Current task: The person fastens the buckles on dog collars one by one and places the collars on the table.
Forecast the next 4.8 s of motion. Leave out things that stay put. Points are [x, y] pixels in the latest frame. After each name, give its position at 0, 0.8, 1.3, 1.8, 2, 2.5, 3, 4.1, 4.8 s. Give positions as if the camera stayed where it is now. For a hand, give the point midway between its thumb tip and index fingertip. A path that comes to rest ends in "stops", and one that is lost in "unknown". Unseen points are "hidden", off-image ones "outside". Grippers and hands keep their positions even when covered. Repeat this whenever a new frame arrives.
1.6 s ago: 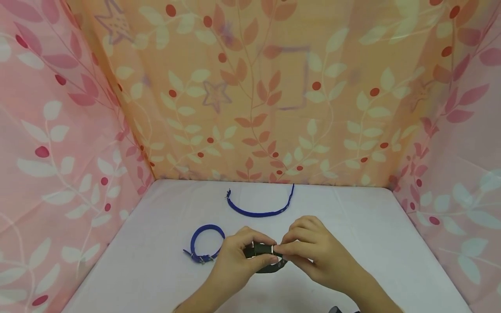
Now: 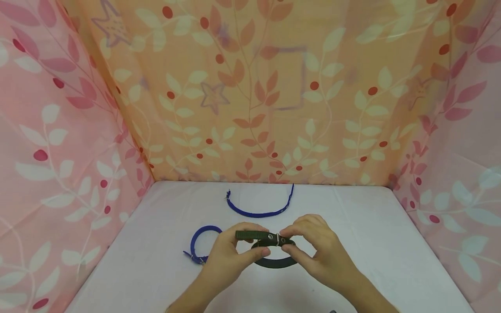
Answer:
dark green dog collar: [272, 250] [268, 253] [269, 254] [268, 255] [268, 254] [265, 252] [262, 249] [261, 245] [270, 234]
left hand: [266, 242] [271, 247] [277, 256] [272, 245] [270, 247] [268, 246] [269, 247] [259, 237] [249, 228]
right hand: [281, 243] [277, 246] [276, 249] [277, 248] [279, 246] [279, 246] [278, 248] [280, 244] [290, 236]

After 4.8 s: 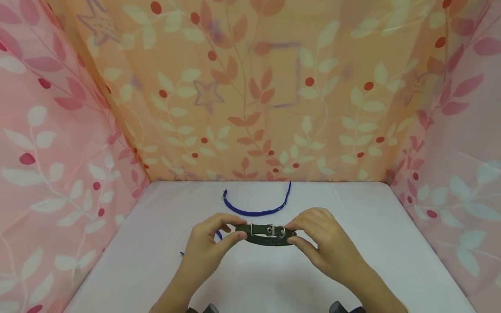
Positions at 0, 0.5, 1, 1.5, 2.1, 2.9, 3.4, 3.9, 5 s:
dark green dog collar: [266, 235] [267, 232] [267, 231] [261, 225] [258, 223] [259, 230] [261, 236] [261, 241] [261, 244]
left hand: [244, 229] [250, 232] [249, 233] [244, 229] [244, 228] [247, 233] [250, 240] [249, 244] [251, 248]
right hand: [286, 237] [284, 237] [284, 232] [277, 227] [273, 225] [273, 231] [275, 238] [275, 243] [274, 245]

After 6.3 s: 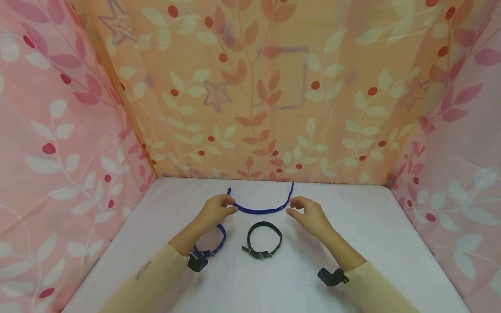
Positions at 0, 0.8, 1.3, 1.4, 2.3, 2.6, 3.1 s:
left hand: [235, 207] [222, 189] [222, 190] [222, 191] [227, 196] [228, 192] [226, 184]
right hand: [288, 207] [288, 184] [291, 185] [291, 186] [290, 194] [289, 189] [287, 183]

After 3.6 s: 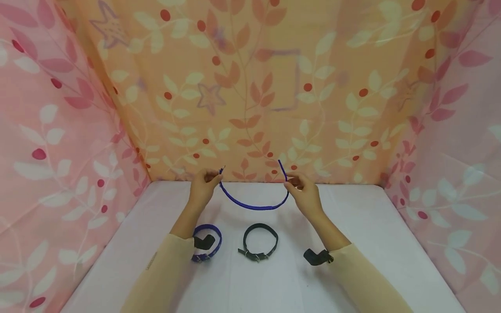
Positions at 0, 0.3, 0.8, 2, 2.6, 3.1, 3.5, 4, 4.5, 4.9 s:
blue dog collar: [254, 208] [258, 219] [262, 240] [264, 253] [267, 242] [268, 244] [267, 241] [266, 240] [268, 240] [270, 243]
left hand: [219, 176] [221, 180] [228, 199] [236, 213] [247, 217] [250, 221] [252, 224] [250, 224] [257, 229] [262, 234]
right hand: [284, 179] [289, 183] [290, 202] [285, 228] [280, 228] [278, 228] [277, 229] [275, 230] [272, 234] [269, 237]

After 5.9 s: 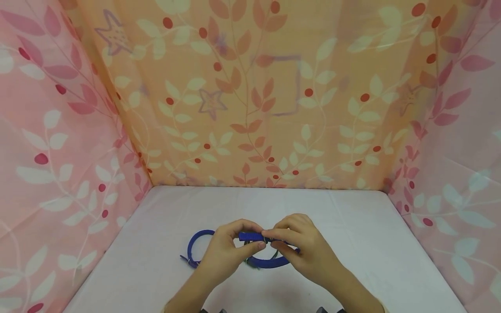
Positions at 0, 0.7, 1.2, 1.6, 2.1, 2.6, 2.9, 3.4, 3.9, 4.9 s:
blue dog collar: [271, 250] [273, 256] [273, 250] [270, 244] [276, 251] [274, 250] [267, 245] [264, 248] [261, 251] [257, 252]
left hand: [264, 239] [260, 237] [258, 233] [250, 225] [262, 230] [271, 241] [264, 234] [264, 237] stops
right hand: [266, 241] [268, 246] [269, 240] [272, 236] [272, 241] [281, 229] [287, 223] [286, 226] [283, 226] [283, 237]

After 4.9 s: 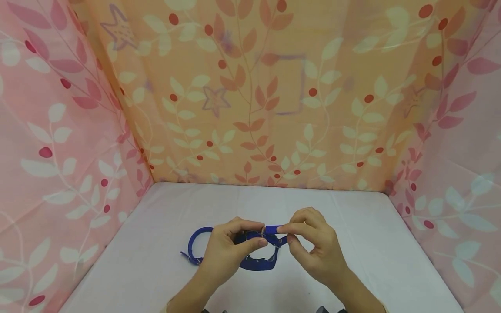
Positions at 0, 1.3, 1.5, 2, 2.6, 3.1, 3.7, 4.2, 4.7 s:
blue dog collar: [259, 250] [262, 249] [261, 249] [263, 248] [264, 247] [271, 248] [271, 244] stops
left hand: [265, 237] [267, 239] [267, 238] [268, 239] [266, 237] [258, 231] [253, 222] [266, 233] [266, 233]
right hand: [285, 236] [277, 238] [277, 239] [273, 241] [271, 240] [274, 239] [277, 236] [284, 229] [280, 234]

